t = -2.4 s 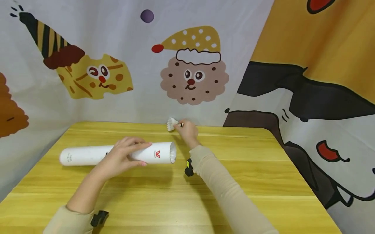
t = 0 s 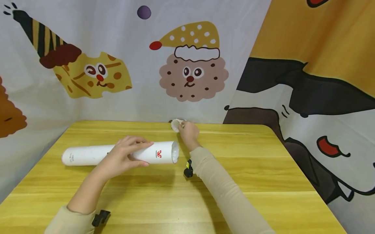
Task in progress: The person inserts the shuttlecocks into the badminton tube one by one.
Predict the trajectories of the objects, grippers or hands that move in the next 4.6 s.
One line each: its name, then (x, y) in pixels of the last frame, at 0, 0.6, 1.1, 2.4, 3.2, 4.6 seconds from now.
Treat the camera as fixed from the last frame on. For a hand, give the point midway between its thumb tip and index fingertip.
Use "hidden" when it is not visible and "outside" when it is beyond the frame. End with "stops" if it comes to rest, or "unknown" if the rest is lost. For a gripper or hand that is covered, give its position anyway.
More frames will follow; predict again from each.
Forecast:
white feather shuttlecock: (176, 125) (179, 126) (180, 125) (193, 124) (199, 139) (183, 157)
right hand: (181, 124) (185, 125) (187, 123) (202, 120) (211, 132) (187, 150)

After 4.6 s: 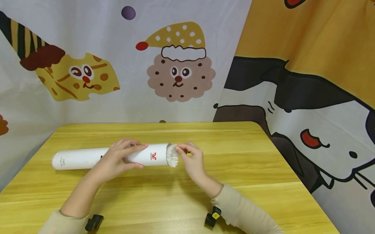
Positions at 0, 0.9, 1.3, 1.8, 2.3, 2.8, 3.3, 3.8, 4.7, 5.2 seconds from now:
left hand: (144, 158) (144, 158) (144, 158) (144, 158) (144, 157) (144, 157) (146, 155) (148, 152) (154, 149) (154, 149)
right hand: (176, 148) (170, 151) (167, 152) (167, 152) (167, 152) (168, 150) (173, 149) (189, 145) (208, 144) (213, 146)

